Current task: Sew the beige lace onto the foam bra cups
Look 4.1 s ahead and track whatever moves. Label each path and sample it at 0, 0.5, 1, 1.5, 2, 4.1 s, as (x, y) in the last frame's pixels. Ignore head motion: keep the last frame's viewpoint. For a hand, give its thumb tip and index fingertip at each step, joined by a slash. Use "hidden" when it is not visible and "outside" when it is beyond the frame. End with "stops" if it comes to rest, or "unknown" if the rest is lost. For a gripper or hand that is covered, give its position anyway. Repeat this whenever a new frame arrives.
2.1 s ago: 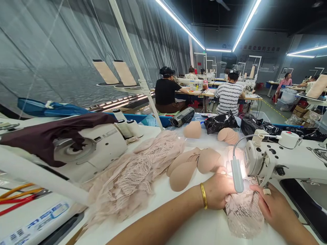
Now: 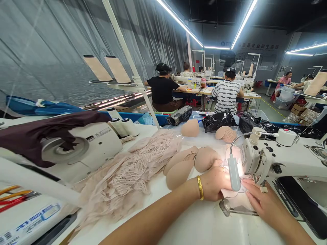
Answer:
right hand: (250, 192)/(241, 183) (250, 190)/(242, 183) (256, 187)/(249, 184) (255, 188)/(251, 190) (256, 189)/(250, 187) (249, 190)/(242, 185)

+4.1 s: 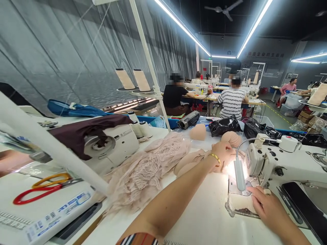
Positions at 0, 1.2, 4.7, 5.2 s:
right hand: (253, 195)/(246, 190) (254, 194)/(245, 190) (173, 184)/(174, 178) unknown

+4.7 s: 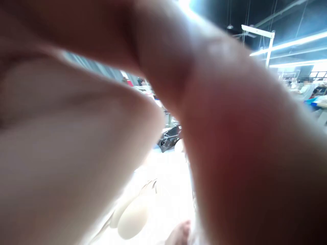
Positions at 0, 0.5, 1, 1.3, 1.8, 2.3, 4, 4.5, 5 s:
beige lace piece: hidden hidden hidden (196, 210) (201, 210) (196, 189) (198, 208) (197, 207) (199, 205)
beige foam bra cup: (134, 216) (134, 216) (134, 216) (134, 216) (134, 216) (134, 216) (134, 216) (151, 178) (164, 187)
metal thread snips: outside outside (238, 165) (226, 187) (216, 192) hidden (247, 168) stops

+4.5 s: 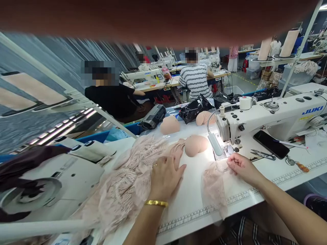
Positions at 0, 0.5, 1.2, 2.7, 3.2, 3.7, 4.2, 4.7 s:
beige lace piece: (215, 185) (216, 184) (217, 197) (198, 164) (198, 164) (197, 164) (197, 164) (198, 160)
beige foam bra cup: (175, 155) (184, 163) (211, 185) (210, 163) (213, 163) (212, 160) (211, 160) (214, 159)
right hand: (226, 162)/(229, 165) (226, 160)/(229, 164) (225, 172)/(224, 171) (233, 164)/(224, 170) (235, 162)/(228, 168) (234, 164)/(228, 169) (233, 166)/(226, 172) (234, 160)/(227, 161)

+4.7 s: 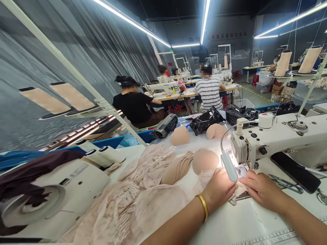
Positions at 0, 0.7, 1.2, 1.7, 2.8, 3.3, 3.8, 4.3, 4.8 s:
beige lace piece: (207, 180) (208, 179) (223, 182) (235, 242) (265, 236) (273, 212) (245, 213) (247, 208) (246, 203)
beige foam bra cup: (228, 185) (229, 183) (228, 183) outside (268, 238) (277, 215) (246, 215) (246, 203) (246, 199)
left hand: (235, 185)/(236, 187) (237, 180)/(237, 179) (222, 184)/(232, 180) (226, 242)/(227, 219) (254, 226)/(258, 210) (272, 203)/(276, 198) outside/(247, 244) (234, 212)/(231, 213) (236, 208)/(235, 211)
right hand: (248, 185)/(240, 185) (248, 180)/(242, 183) (244, 186)/(237, 180) outside/(247, 223) (281, 239)/(275, 208) (287, 220)/(280, 193) (252, 220)/(244, 223) (253, 184)/(244, 189) (253, 183)/(242, 183)

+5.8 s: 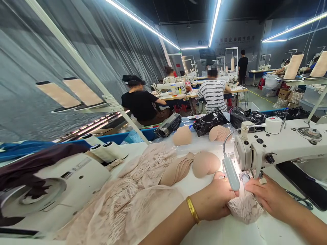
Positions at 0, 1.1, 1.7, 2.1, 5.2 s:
beige lace piece: (246, 206) (244, 199) (246, 192) (246, 190) (245, 189)
beige foam bra cup: (245, 203) (243, 197) (244, 192) stops
right hand: (257, 193)/(243, 192) (252, 205)/(242, 188) (252, 192)/(248, 190) (254, 185)/(249, 181) (258, 184)/(250, 179)

